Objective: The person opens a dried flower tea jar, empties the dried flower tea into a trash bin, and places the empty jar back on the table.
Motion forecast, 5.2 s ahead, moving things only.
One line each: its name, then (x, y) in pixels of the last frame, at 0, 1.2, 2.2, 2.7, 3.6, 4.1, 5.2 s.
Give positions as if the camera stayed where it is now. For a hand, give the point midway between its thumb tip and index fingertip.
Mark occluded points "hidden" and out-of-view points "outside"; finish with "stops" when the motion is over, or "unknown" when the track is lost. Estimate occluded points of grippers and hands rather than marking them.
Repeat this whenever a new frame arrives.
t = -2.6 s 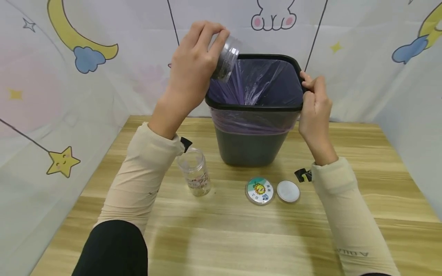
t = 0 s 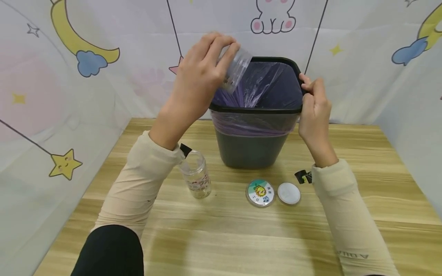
wide clear plastic jar: (230, 64) (232, 61) (239, 65) (236, 67) (224, 59) (220, 58) (246, 137)
left hand: (223, 48) (229, 50) (239, 53) (233, 54) (219, 63) (218, 63) (243, 139)
right hand: (301, 93) (301, 92) (302, 93) (302, 92) (300, 91) (298, 89) (299, 132)

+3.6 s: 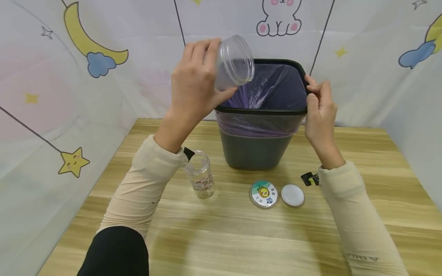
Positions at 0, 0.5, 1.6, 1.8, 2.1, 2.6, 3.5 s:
wide clear plastic jar: (230, 63) (226, 62) (250, 139) (247, 148) (244, 161) (241, 183) (236, 185)
left hand: (225, 66) (224, 67) (248, 141) (246, 151) (243, 164) (238, 185) (233, 183)
right hand: (305, 94) (303, 92) (302, 134) (302, 139) (300, 146) (301, 156) (299, 161)

